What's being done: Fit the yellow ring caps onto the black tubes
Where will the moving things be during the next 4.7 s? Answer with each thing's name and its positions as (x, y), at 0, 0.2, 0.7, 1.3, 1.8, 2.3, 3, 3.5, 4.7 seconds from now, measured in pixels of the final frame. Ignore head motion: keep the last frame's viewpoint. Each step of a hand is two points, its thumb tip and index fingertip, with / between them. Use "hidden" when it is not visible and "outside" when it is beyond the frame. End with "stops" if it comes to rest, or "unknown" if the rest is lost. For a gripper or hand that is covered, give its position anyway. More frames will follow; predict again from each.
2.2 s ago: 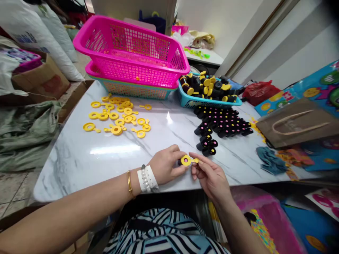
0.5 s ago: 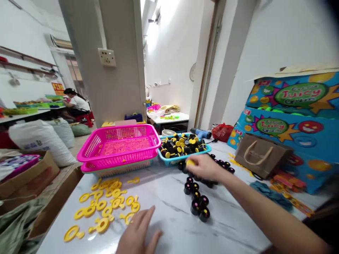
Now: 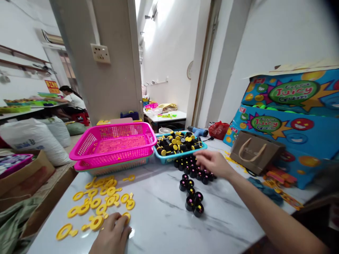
yellow ring cap: (126, 218) (128, 222) outside (217, 244) outside outside outside outside outside
black tube: (190, 204) (190, 204) (190, 204) (192, 202) (171, 250) outside outside outside outside
left hand: (127, 225)/(127, 218) (129, 223)/(129, 220) outside (192, 208)/(190, 198) outside/(172, 240) outside (173, 252)/outside outside/(175, 249) outside
right hand: (197, 157)/(194, 155) (205, 220)/(199, 220) outside (216, 242)/(215, 237) (184, 252)/(188, 252) (169, 242)/(176, 247) (168, 240)/(177, 246) (174, 232)/(175, 247) outside/(173, 251)

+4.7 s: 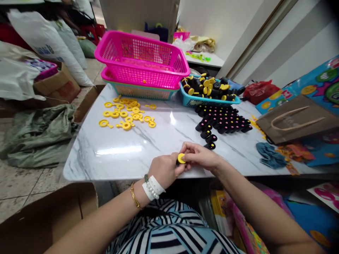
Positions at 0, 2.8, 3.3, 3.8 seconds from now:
yellow ring cap: (127, 126) (137, 126) (222, 149) (208, 159)
black tube: (210, 146) (210, 146) (210, 146) (190, 146)
left hand: (185, 161)/(178, 157) (151, 141)/(147, 131) (205, 152)/(204, 140) (190, 150)/(193, 143)
right hand: (181, 156)/(182, 153) (225, 116)/(219, 115) (218, 147)/(214, 147) (212, 158)/(205, 153)

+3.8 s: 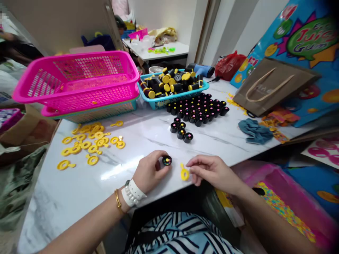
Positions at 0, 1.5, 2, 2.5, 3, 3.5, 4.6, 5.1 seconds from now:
yellow ring cap: (185, 174) (158, 164) stops
black tube: (166, 162) (167, 158) (164, 160) (160, 162) stops
right hand: (189, 170)/(183, 164) (167, 171)/(169, 155) unknown

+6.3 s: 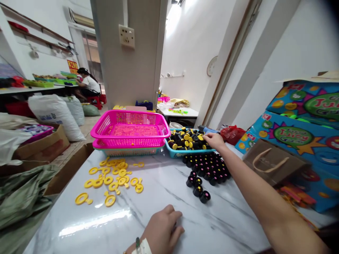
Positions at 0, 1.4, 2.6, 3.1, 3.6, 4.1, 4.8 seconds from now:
yellow ring cap: (139, 188) (151, 209) (211, 200) (206, 212) (204, 210) stops
black tube: (205, 197) (205, 197) (205, 197) (199, 209) stops
yellow ring cap: (134, 181) (149, 212) (172, 202) stops
left hand: (177, 230)/(183, 222) (154, 215)/(154, 214) (202, 211)/(197, 198) (201, 217)/(200, 209) (203, 220)/(201, 213) (204, 219)/(200, 214) (208, 216)/(204, 209)
right hand: (203, 136)/(203, 138) (190, 242)/(185, 233) (211, 198)/(210, 203) (209, 209)/(205, 205) (205, 206)/(205, 204) (203, 206)/(205, 206) (204, 207)/(206, 209)

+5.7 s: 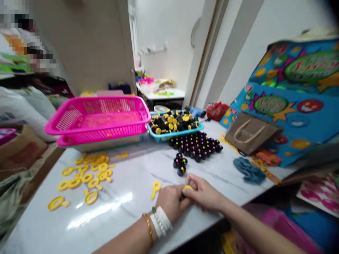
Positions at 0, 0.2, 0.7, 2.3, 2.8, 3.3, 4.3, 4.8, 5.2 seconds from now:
black tube: (183, 195) (185, 190) (183, 103) hidden hidden hidden hidden hidden hidden
yellow ring cap: (157, 186) (157, 186) (157, 185) hidden (138, 171) (138, 171) (131, 184) (198, 176) (186, 184)
black tube: (181, 171) (181, 171) (181, 171) (181, 171) (181, 171) (181, 171) (181, 171) (181, 171) (174, 180)
large pink plastic basket: (102, 118) (102, 118) (102, 118) outside hidden outside outside stops
left hand: (188, 199)/(190, 196) (185, 199)/(187, 192) (154, 184)/(158, 179) unknown
right hand: (185, 190)/(187, 187) (190, 187)/(187, 182) (177, 104)/(180, 103) outside unknown

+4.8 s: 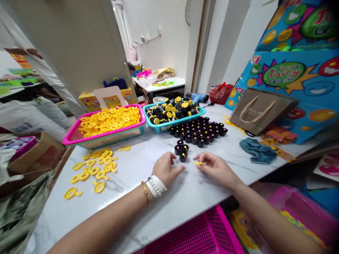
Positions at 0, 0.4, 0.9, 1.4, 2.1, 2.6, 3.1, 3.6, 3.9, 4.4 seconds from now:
yellow ring cap: (199, 164) (188, 172) (181, 181) (181, 179) (180, 178) (182, 182) (184, 185) (199, 245) outside hidden
black tube: (183, 157) (175, 170) (176, 181) (176, 183) (177, 179) (180, 186) (179, 187) (192, 247) outside hidden
left hand: (183, 167)/(176, 161) (180, 174)/(179, 167) (183, 187)/(182, 183) (184, 188)/(184, 185) (179, 173)/(187, 183) (184, 191)/(191, 188) (194, 198)/(183, 190) (148, 186)/(143, 176) (135, 174)/(132, 170) (78, 174)/(75, 167)
right hand: (196, 163)/(201, 164) (188, 171)/(191, 170) (179, 176)/(184, 177) (177, 174)/(183, 175) (177, 175)/(184, 177) (182, 175)/(186, 179) (183, 187)/(181, 179) outside/(203, 247) (186, 161)/(186, 154) (167, 167)/(170, 161)

